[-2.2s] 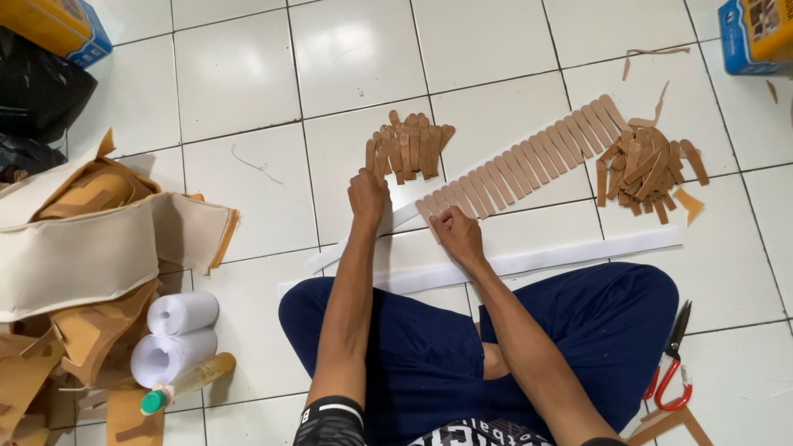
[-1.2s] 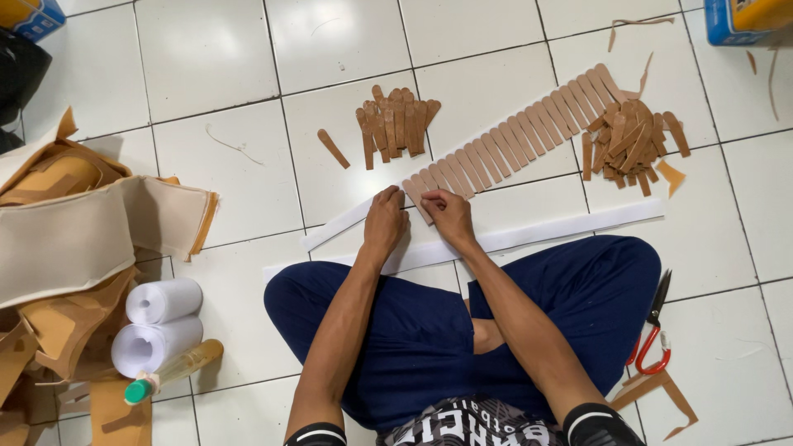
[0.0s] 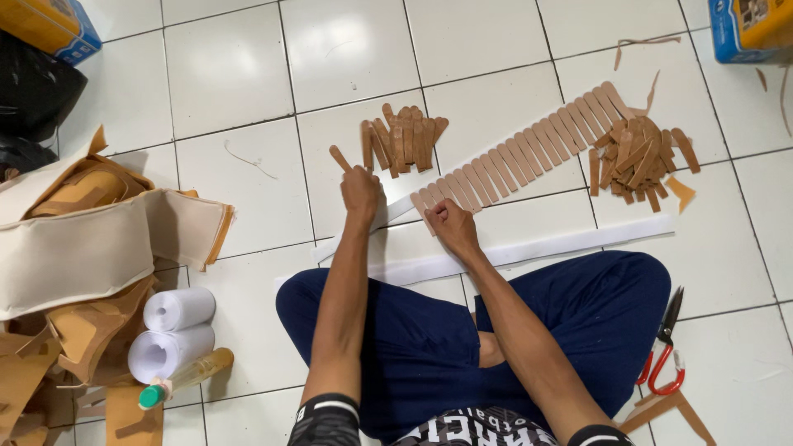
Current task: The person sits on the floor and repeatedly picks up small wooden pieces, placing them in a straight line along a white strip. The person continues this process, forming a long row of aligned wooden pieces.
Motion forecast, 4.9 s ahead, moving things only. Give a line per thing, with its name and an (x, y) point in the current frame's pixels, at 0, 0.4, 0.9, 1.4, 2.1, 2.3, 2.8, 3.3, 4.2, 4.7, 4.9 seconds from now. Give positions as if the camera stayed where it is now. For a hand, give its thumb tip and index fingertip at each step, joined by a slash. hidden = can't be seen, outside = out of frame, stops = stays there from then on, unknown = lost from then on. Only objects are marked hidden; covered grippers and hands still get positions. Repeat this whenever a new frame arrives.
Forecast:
white strip with row of tan pieces: (468, 168) (469, 168) (472, 166) (470, 167) (471, 166) (474, 164) (483, 161) (482, 160) (492, 155) stops
flat tan rounded stick: (343, 162) (343, 162) (343, 162) (343, 162) (343, 162) (343, 162) (343, 162) (344, 166) (432, 212) stops
flat tan rounded stick: (367, 145) (425, 214) (420, 219) (419, 219) hidden hidden hidden hidden hidden hidden hidden
flat tan rounded stick: hidden (351, 161) (351, 161) (351, 161) (419, 217) (426, 213) (421, 216) (420, 217) hidden hidden hidden
left hand: (373, 172)/(368, 179) (405, 225)/(402, 213) (401, 227)/(404, 219) (399, 201)/(395, 194) (417, 226)/(411, 219) (410, 235)/(404, 211) (408, 230)/(408, 214) (381, 188)/(371, 183) (414, 230)/(413, 206) (412, 228)/(414, 205) (414, 212)/(412, 208)
right hand: (430, 210)/(434, 214) (440, 209)/(441, 204) (425, 219)/(428, 216) (424, 215)/(432, 218) (426, 211)/(425, 205) (444, 211)/(448, 203) (428, 218)/(430, 215) (423, 216)/(433, 221) (440, 215)/(441, 210) (431, 216)/(433, 213) (430, 215)/(438, 219)

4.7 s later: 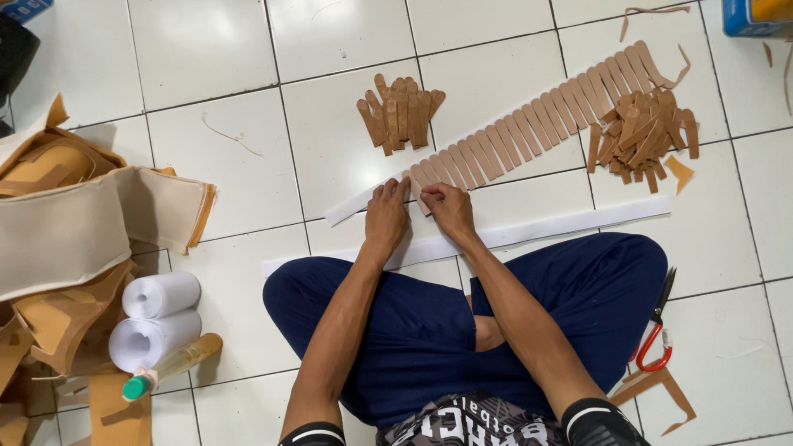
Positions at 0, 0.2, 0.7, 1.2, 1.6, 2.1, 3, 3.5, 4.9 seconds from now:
white strip with row of tan pieces: (486, 130) (487, 130) (484, 132) (496, 124) (499, 122) (503, 120) (507, 118) (507, 117) (513, 111)
flat tan rounded stick: hidden hidden (388, 118) (425, 189) (418, 190) (424, 188) hidden hidden hidden
flat tan rounded stick: hidden hidden hidden hidden hidden (417, 129) (416, 189) (418, 189) hidden
left hand: (403, 207)/(405, 182) (405, 190)/(403, 185) (400, 128)/(388, 129) (403, 207)/(402, 184) (403, 205)/(402, 183) (408, 200)/(412, 174) (399, 202)/(401, 181) (405, 202)/(409, 174) (404, 209)/(405, 176)
right hand: (422, 194)/(424, 191) (422, 193)/(430, 197) (430, 188)/(430, 190) (431, 192)/(434, 184) (424, 192)/(426, 188) (416, 142)/(425, 137) (423, 193)/(425, 188) (421, 172)/(430, 174) (422, 163)/(430, 167)

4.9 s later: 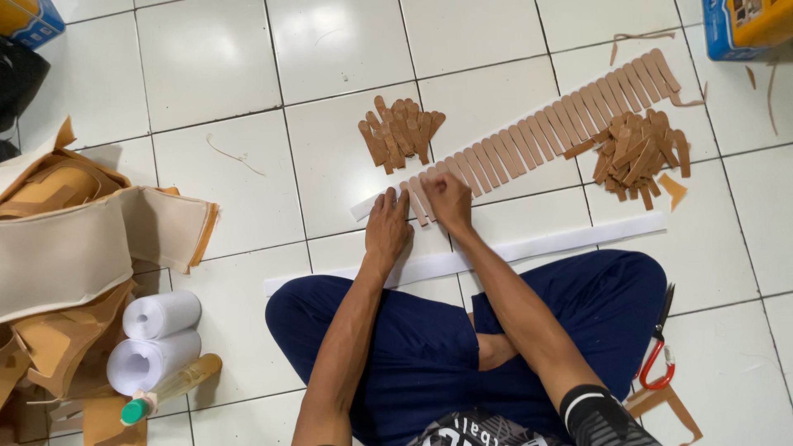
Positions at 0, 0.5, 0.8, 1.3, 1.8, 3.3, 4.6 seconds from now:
white strip with row of tan pieces: (509, 131) (513, 127) (514, 124) (514, 124) (522, 121) (525, 120) (532, 117)
flat tan rounded stick: hidden (435, 149) (411, 203) (409, 202) (419, 203) hidden hidden
flat tan rounded stick: hidden hidden hidden hidden (426, 134) (411, 205) (419, 201)
flat tan rounded stick: hidden hidden (433, 128) (433, 128) (433, 128) (433, 128) (412, 206)
right hand: (422, 182)/(430, 185) (439, 169)/(442, 163) (421, 212)/(422, 208) (417, 210)/(420, 207) (420, 143)/(430, 130) (414, 203)/(418, 202) (418, 207)/(420, 204)

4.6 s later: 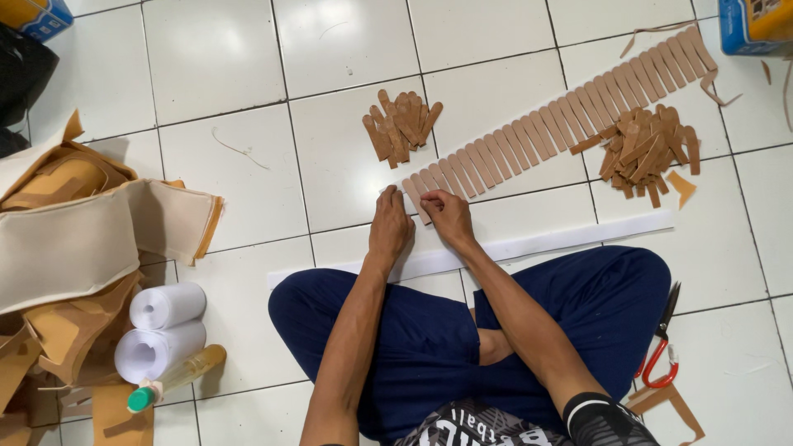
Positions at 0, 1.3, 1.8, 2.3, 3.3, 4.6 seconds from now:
white strip with row of tan pieces: (539, 111) (548, 108) (547, 107) (552, 107) stops
flat tan rounded stick: (430, 123) (435, 123) (441, 127) (428, 133) (421, 204) hidden
right hand: (423, 203)/(425, 199) (426, 130)/(433, 123) (436, 136)/(441, 122) (429, 140)/(436, 131) (426, 203)/(428, 198) (392, 127)/(404, 127)

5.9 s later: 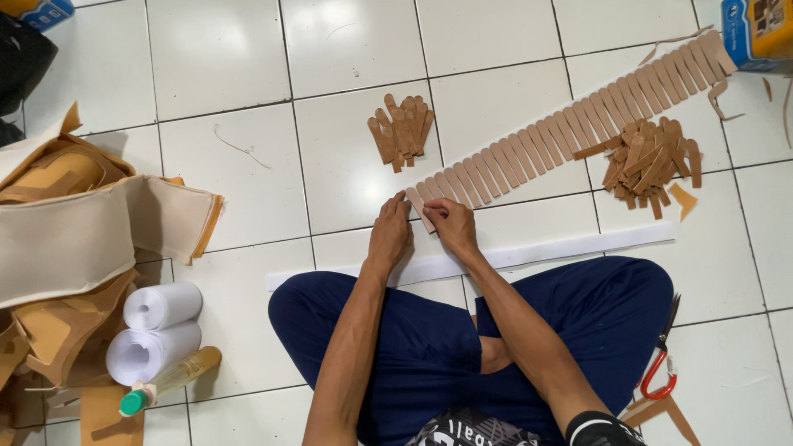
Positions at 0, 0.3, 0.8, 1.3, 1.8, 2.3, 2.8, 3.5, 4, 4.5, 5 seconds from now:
white strip with row of tan pieces: (560, 115) (559, 116) (562, 113) (562, 113) (559, 115) (556, 41) (461, 38) stops
long white strip: (488, 259) (488, 259) (488, 259) (488, 259) (488, 259) (488, 259) (488, 259) (452, 224) (608, 163) (391, 190) (345, 225)
long white strip: hidden hidden hidden hidden hidden hidden hidden (435, 219) (435, 243) (446, 279) (446, 279)
flat tan rounded stick: (420, 209) (420, 210) (424, 217) (424, 217) (429, 220) hidden hidden (287, 44) stops
left hand: (404, 223)/(408, 203) (404, 222)/(408, 202) (387, 205)/(379, 193) (399, 210)/(389, 190) (418, 208)/(408, 197) (386, 20)/(391, 14) (412, 225)/(405, 206) (401, 221)/(415, 200) (417, 237)/(414, 218) (292, 220)/(290, 222) (381, 219)/(376, 192)
right hand: (425, 210)/(427, 206) (426, 208)/(428, 205) (430, 130)/(436, 126) (393, 159)/(433, 124) (514, 152)/(527, 137) (462, 203)/(493, 174) (505, 219)/(510, 202) (506, 252)/(523, 203) (640, 117)/(627, 97) (484, 152)/(474, 159) (401, 129)/(402, 105)

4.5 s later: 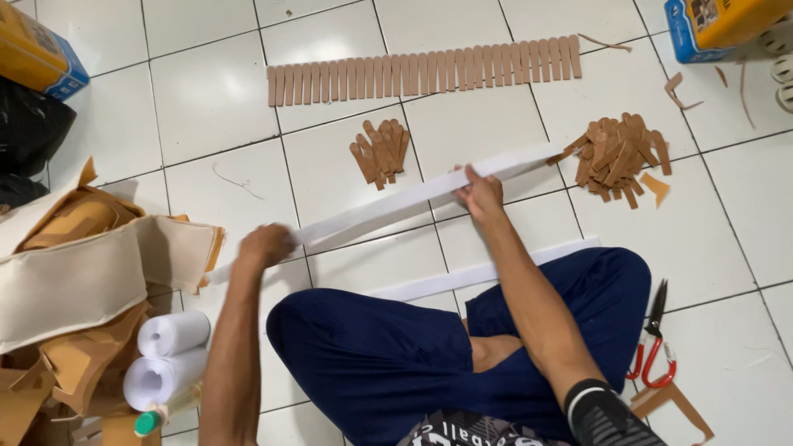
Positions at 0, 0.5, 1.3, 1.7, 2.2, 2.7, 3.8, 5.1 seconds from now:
long white strip: (378, 209) (342, 248) (325, 256) (311, 264) (306, 266) (306, 266) (305, 274) (302, 266)
flat tan rounded stick: hidden (387, 151) (510, 205) (463, 224) (457, 223) (459, 223) (451, 219) (451, 219)
flat tan rounded stick: hidden hidden hidden hidden hidden hidden (452, 159) (443, 227)
left hand: (291, 248)/(290, 249) (376, 238)/(370, 213) (458, 212)/(464, 202) (432, 229)/(440, 215) (436, 228)/(441, 214) (437, 227)/(442, 213) (420, 231)/(425, 216) (422, 235)/(435, 212)
right hand: (465, 165)/(457, 173) (386, 153)/(384, 131) (512, 206)/(513, 204) (470, 224)/(470, 219) (463, 221)/(463, 220) (465, 222)/(465, 221) (458, 168)/(457, 166) (449, 229)/(453, 231)

